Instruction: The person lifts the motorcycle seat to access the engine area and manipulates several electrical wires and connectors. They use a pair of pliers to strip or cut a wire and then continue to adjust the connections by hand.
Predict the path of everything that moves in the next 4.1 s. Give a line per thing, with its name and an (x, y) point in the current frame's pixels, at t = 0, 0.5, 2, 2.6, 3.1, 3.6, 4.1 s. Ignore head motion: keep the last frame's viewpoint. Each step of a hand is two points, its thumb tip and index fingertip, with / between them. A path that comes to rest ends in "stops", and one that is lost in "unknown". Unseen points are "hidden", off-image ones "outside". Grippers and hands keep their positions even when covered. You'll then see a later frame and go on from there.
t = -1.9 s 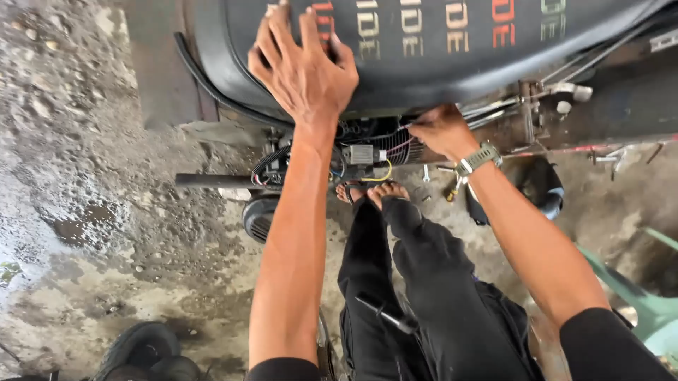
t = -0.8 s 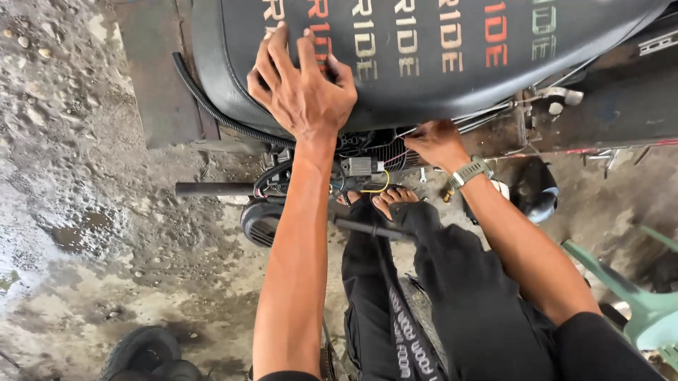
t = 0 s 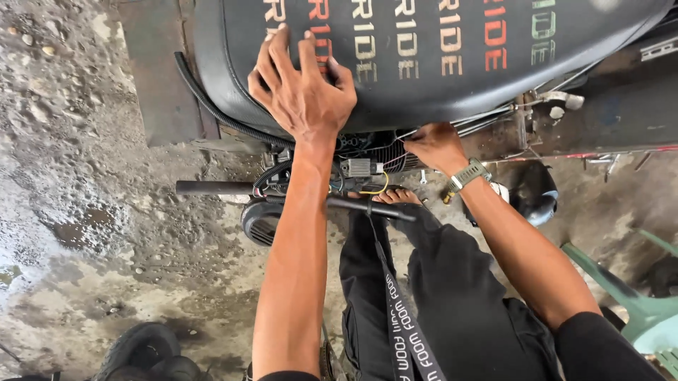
left hand: (326, 56)/(309, 41) (334, 72)/(311, 48) (337, 178)/(336, 173) (336, 183)/(335, 182) (336, 188)/(336, 186) (340, 199)/(332, 190) (354, 209)/(344, 206)
right hand: (407, 143)/(412, 154) (403, 147)/(417, 144) (412, 158)/(418, 161) (430, 186)/(433, 187) (417, 206)/(420, 205) (402, 216)/(399, 212) (380, 175)/(384, 173)

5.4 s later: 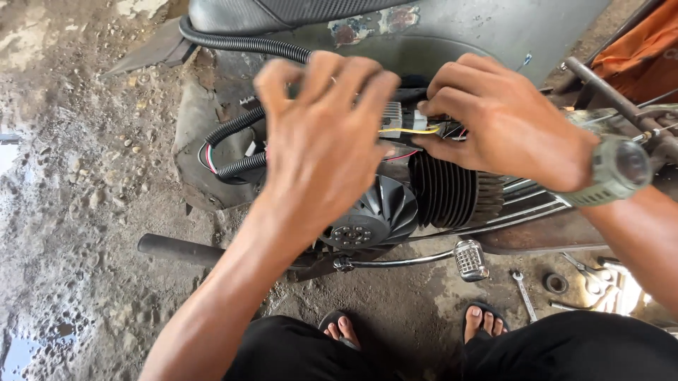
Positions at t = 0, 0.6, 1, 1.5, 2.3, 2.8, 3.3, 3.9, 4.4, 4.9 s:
yellow electrical wire: (411, 131) (378, 129) (376, 132) (372, 122) (377, 115) (374, 128) (370, 128) (361, 127) (353, 127) (356, 68)
left hand: (389, 146)/(386, 82) (334, 126)/(351, 136) (333, 128)/(355, 142) (338, 108)/(347, 132) (343, 122)/(367, 97) (331, 120)/(356, 124) (335, 103)/(333, 143) (336, 110)/(346, 124) unknown
right hand: (415, 141)/(431, 115) (399, 124)/(399, 121) (388, 120)/(391, 116) (390, 106)/(392, 103) (396, 104)/(404, 104) (394, 116)/(396, 119) (388, 114)/(376, 114) (384, 120)/(386, 114) (378, 117)/(372, 115) (370, 83)/(372, 77)

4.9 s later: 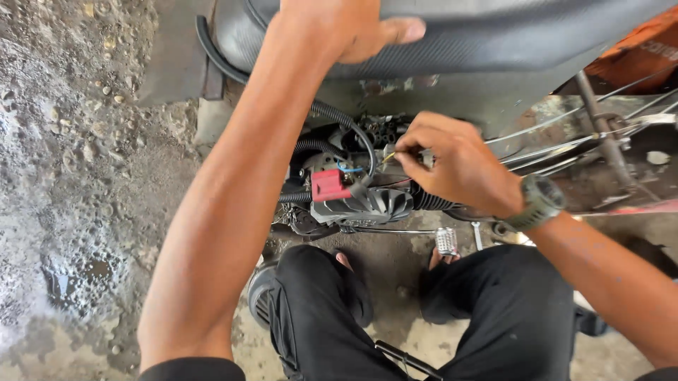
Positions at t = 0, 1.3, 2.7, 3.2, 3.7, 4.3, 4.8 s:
yellow electrical wire: (390, 157) (397, 167) (398, 169) (400, 172) (406, 180) (414, 199) (414, 199)
right hand: (397, 158)/(399, 156) (394, 147)/(405, 146) (398, 150)/(403, 149) (397, 158)/(404, 152) (414, 167)/(424, 165) (425, 180)/(399, 150) (413, 190)/(383, 187)

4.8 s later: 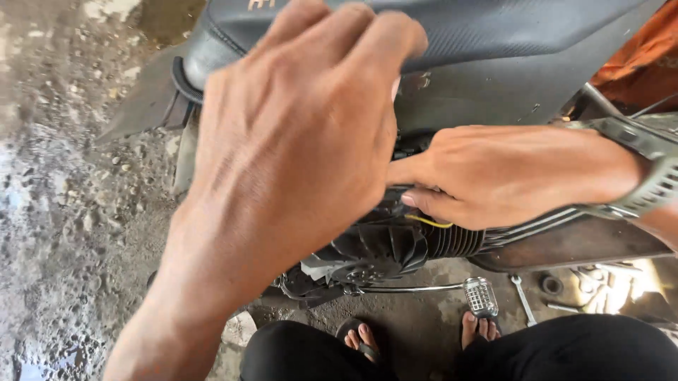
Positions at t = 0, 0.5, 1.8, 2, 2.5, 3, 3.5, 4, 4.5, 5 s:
yellow electrical wire: (428, 221) (428, 221) (416, 215) (419, 217) (405, 220) (412, 221) (409, 215) (443, 201) (435, 202) (432, 207)
left hand: (374, 85)/(395, 66) (370, 242)/(377, 209) (376, 228)/(376, 227) (375, 230)/(375, 232) (370, 234)/(372, 233) (380, 245)/(372, 239) (383, 238)/(372, 237) (383, 238)/(373, 232) (387, 242)/(378, 227) (375, 236)/(374, 234)
right hand: (413, 197)/(371, 201) (430, 219)/(375, 219) (408, 218)/(398, 212) (409, 206)/(401, 206) (399, 225)/(387, 216) (402, 217)/(401, 225) (420, 192)/(422, 203) (402, 261)/(389, 179) (398, 226)/(401, 234) (397, 233)/(396, 226)

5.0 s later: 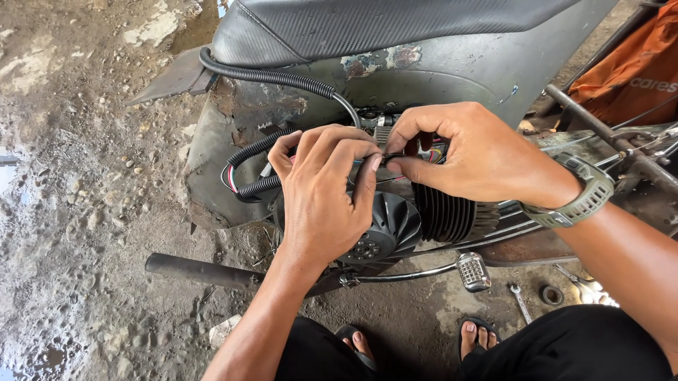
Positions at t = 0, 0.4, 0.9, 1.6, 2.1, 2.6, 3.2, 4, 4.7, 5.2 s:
yellow electrical wire: (426, 153) hidden hidden hidden hidden (420, 156) hidden hidden (403, 156) (405, 153)
left hand: (374, 156)/(374, 156) (381, 160)/(378, 158) (373, 157)/(373, 158) (380, 167)/(376, 156) (381, 155)/(378, 142) (379, 152)/(377, 145) (370, 151)/(367, 148) (379, 149)/(375, 149) (366, 166)/(379, 151) (379, 152)/(379, 157)
right hand: (395, 166)/(394, 159) (393, 167)/(397, 130) (386, 168)/(397, 134) (399, 153)/(397, 141) (402, 152)/(394, 141) (395, 160)/(408, 123) (398, 158)/(383, 116) (402, 167)/(400, 166) (395, 169)/(417, 173) (400, 169)/(404, 179)

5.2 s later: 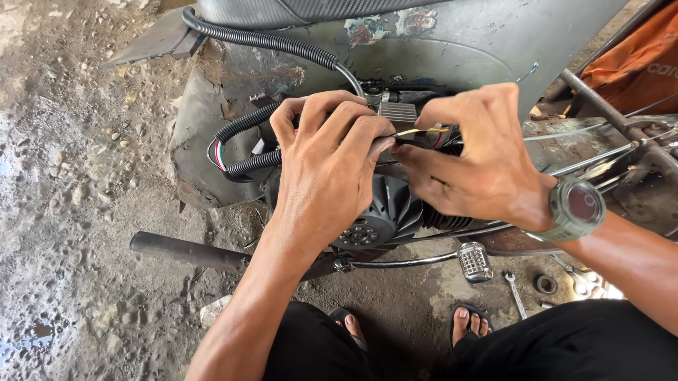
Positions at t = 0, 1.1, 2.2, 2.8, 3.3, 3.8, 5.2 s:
yellow electrical wire: (415, 131) (414, 117) hidden (424, 133) (417, 136) (411, 128) hidden
right hand: (407, 149)/(411, 161) (422, 114)/(397, 74) (417, 133)/(409, 155) (399, 145)/(430, 121) (404, 147)/(403, 105) (409, 116)/(389, 99) (404, 123)/(397, 117)

